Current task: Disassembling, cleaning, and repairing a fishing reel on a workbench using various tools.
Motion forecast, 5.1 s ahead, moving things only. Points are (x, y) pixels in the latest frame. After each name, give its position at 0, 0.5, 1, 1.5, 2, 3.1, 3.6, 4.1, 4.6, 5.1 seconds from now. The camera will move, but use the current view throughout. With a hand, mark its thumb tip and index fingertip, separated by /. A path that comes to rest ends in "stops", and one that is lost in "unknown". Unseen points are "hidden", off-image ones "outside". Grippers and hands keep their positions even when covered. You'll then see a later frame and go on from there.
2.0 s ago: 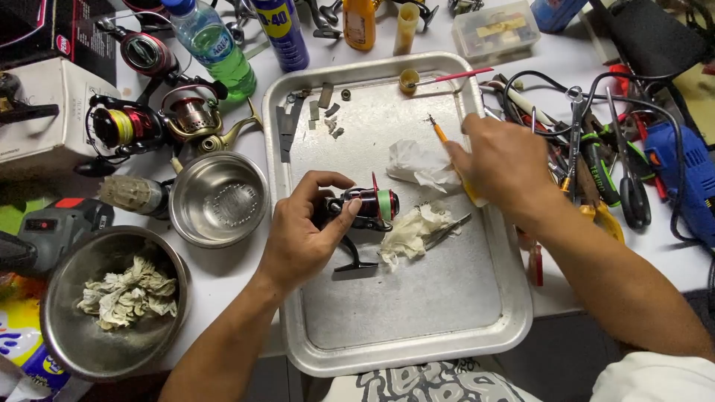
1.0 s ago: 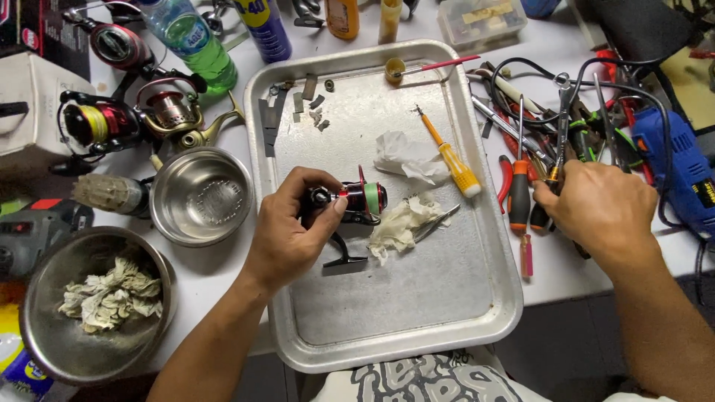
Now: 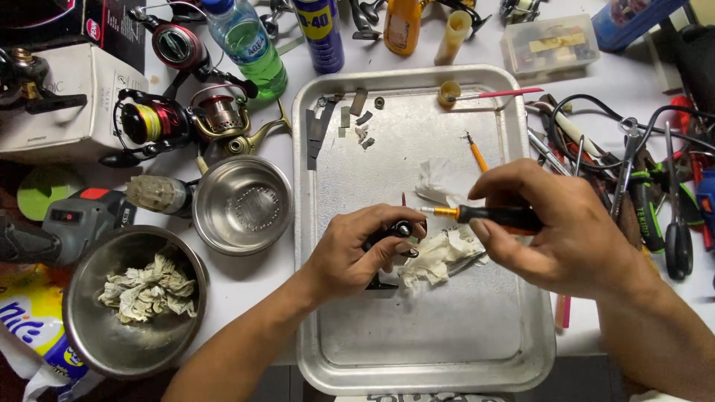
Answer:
black reel crank handle: (391, 232) (392, 228) (399, 229) (404, 243) (408, 247) (417, 287) (421, 295) (407, 279) (387, 264) (415, 296)
small black and orange screwdriver: (492, 216) (478, 213) (471, 213) (468, 211) (475, 215) (486, 258) (493, 262) (501, 220) (514, 208) (471, 254)
left hand: (405, 242)/(421, 219) (408, 239)/(409, 214) (410, 241)/(409, 214) (411, 252)/(416, 227) (415, 257)/(420, 234) (412, 296)/(427, 275) (417, 304)/(435, 282) (406, 291)/(423, 269) (415, 276)/(407, 256) (398, 264)/(394, 290)
right hand: (477, 229)/(479, 195) (462, 226)/(459, 204) (449, 228)/(458, 204) (449, 227)/(449, 211) (453, 232)/(454, 216) (467, 279)/(455, 263) (476, 288)/(460, 273) (494, 237)/(482, 214) (499, 224)/(490, 200) (462, 270)/(456, 254)

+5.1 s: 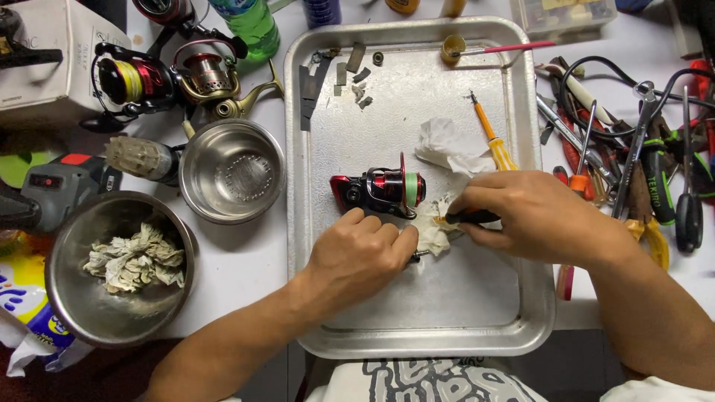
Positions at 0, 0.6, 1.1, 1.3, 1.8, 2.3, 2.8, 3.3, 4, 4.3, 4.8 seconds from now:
black reel crank handle: (412, 258) (416, 263) (411, 252) (408, 243) (416, 254) (406, 252) (403, 272) (402, 274) (405, 268) stops
small black and orange screwdriver: (473, 216) (470, 233) (476, 213) (527, 187) (542, 197) (508, 225) (505, 233) (491, 232) (476, 233) (474, 228) (481, 220)
left hand: (394, 225)/(390, 252) (402, 239)/(391, 262) (412, 237)/(398, 248) (428, 255)/(412, 236) (429, 264)/(436, 244) (430, 262)/(414, 245) (434, 267)/(423, 250) (434, 279)/(431, 256) (437, 272)/(399, 256) (436, 269)/(406, 253) (436, 262)/(396, 251)
right hand: (462, 232)/(456, 216) (464, 251)/(453, 238) (464, 231)/(454, 216) (508, 205)/(500, 178) (532, 214)/(514, 191) (500, 236)/(491, 208) (495, 247)/(486, 214) (479, 245)/(471, 219) (446, 252)/(457, 225) (446, 252)/(458, 220) (449, 242)/(466, 212)

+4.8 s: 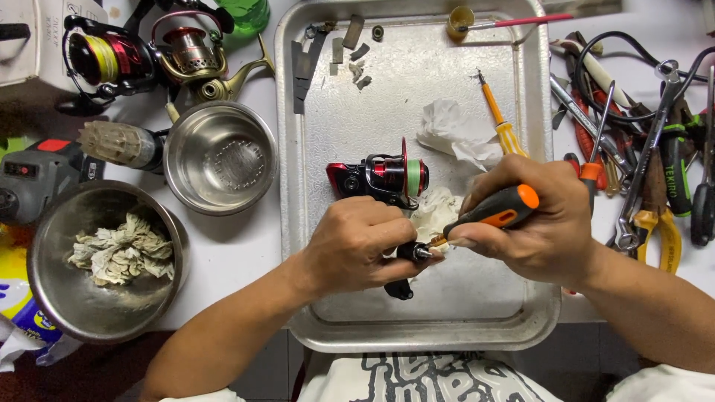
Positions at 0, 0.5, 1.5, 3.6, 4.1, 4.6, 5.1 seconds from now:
black reel crank handle: (407, 262) (406, 257) (399, 241) (401, 233) (396, 230) (391, 223) (375, 214)
small black and orange screwdriver: (489, 216) (490, 222) (529, 174) (500, 224) stops
yellow screwdriver: (503, 130) (503, 130) (503, 130) (503, 130) (503, 130) (508, 134) (488, 162)
left hand: (439, 260)/(397, 247) (432, 253)/(389, 244) (430, 237)/(404, 225) (426, 225)/(415, 210) (424, 236)/(413, 211) (423, 237)/(417, 213) (404, 223)/(407, 207)
right hand: (455, 241)/(474, 207) (460, 247)/(477, 212) (495, 199)/(519, 183) unknown

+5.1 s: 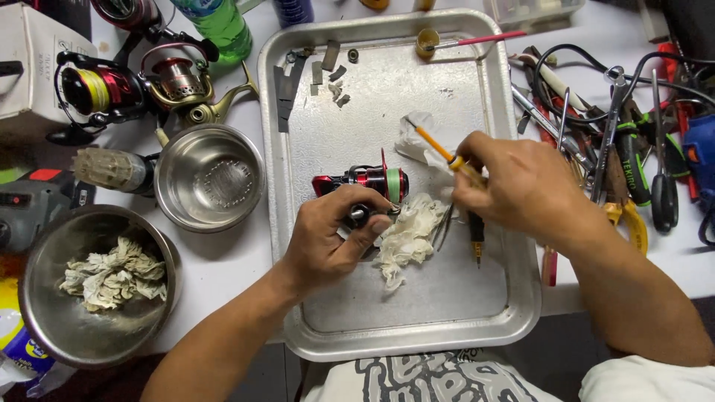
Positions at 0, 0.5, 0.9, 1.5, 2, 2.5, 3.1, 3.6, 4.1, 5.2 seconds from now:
black reel crank handle: (356, 217) (362, 217) (380, 230) (390, 246) (394, 253) (369, 99) (376, 10) (356, 67) (345, 135) (345, 200)
yellow screwdriver: (458, 163) (499, 147) (522, 170) (480, 202) (477, 221) (494, 213) (501, 206) (486, 201) (483, 190) (424, 251)
white crumpled tissue: (427, 143) (427, 143) (432, 152) stops
left hand: (383, 222)/(386, 208) (399, 223)/(390, 211) (408, 235)/(399, 219) (398, 259)/(385, 238) (400, 259)/(411, 246) (384, 103)/(373, 107) (379, 22)/(371, 20) (387, 62)/(362, 84) (388, 134)/(370, 140) (375, 192)/(369, 183)
right hand: (458, 179)/(468, 161) (505, 165)/(493, 139) (542, 177)/(512, 164) (501, 214)/(468, 204) (500, 232)/(469, 224) (496, 222)/(468, 211) (493, 211)/(463, 198) (493, 204)/(471, 189) (492, 194)/(475, 178) (436, 243)/(429, 240)

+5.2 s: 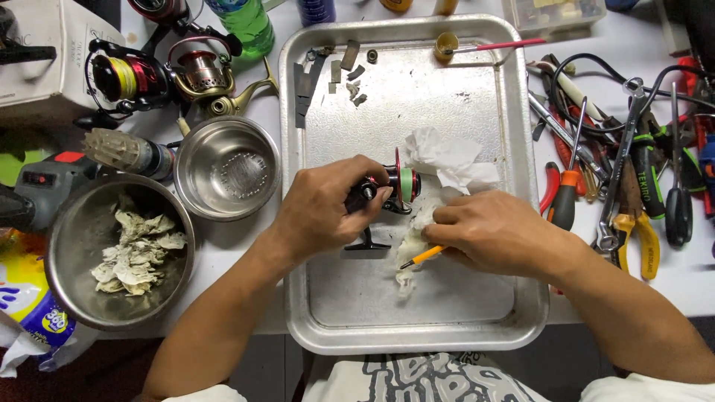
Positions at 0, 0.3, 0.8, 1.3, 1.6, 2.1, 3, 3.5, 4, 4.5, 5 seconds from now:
black reel crank handle: (362, 195) (373, 212) (391, 236) (395, 237) (386, 229) (432, 290) (422, 272) stops
yellow screwdriver: (436, 250) (491, 219) (473, 231) (455, 239) (467, 208) (487, 198) (469, 203) (443, 253) (449, 256) (400, 223) (432, 229)
stained crumpled tissue: (417, 238) (439, 219) (426, 241) (420, 255) stops
left hand: (389, 191)/(384, 182) (390, 217)/(399, 194) (423, 254)/(420, 225) (426, 250)/(427, 219) (417, 250)/(419, 222) (425, 269)/(423, 269) (453, 283)/(417, 245) (451, 287)/(435, 253) (455, 280)/(404, 253) (429, 237)/(405, 225) (433, 248)/(418, 237)
right hand: (446, 246)/(438, 242) (467, 231)/(464, 218) (450, 239)/(439, 232) (441, 249)/(445, 241) (470, 222)/(462, 232) (491, 184)/(474, 191) (472, 183)/(469, 194) (435, 249)/(447, 270) (453, 244)/(470, 272) (488, 206)/(486, 220) (443, 226)/(442, 233)

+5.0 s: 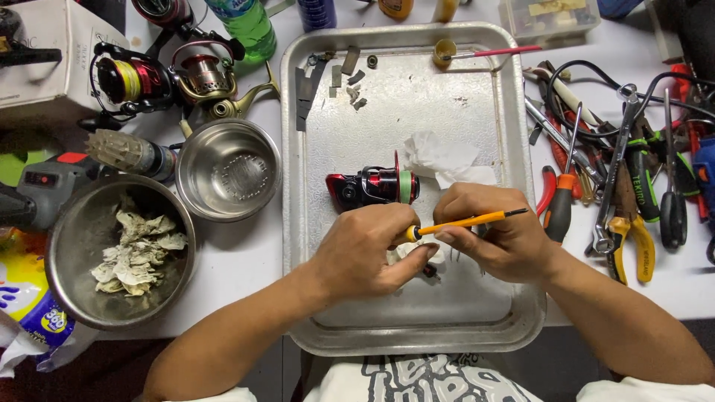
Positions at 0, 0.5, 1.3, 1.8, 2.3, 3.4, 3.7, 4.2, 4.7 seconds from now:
yellow screwdriver: (430, 230) (434, 230) (441, 238) (499, 169) (504, 150) (503, 159) stops
left hand: (431, 248)/(416, 237) (425, 249)/(429, 233) (438, 253)/(431, 245) (444, 261)/(443, 188) (424, 262)/(408, 240) (384, 261)/(360, 256) (384, 268)/(363, 255) (387, 270)/(368, 253) (385, 266)/(368, 252)
right hand: (440, 226)/(440, 233) (443, 225)/(436, 241) (458, 219)/(459, 250) (537, 125)/(532, 170) (492, 111)/(526, 124) (634, 148)/(636, 143) (585, 190)/(565, 175) (593, 196)/(593, 182) (693, 155)/(697, 142)

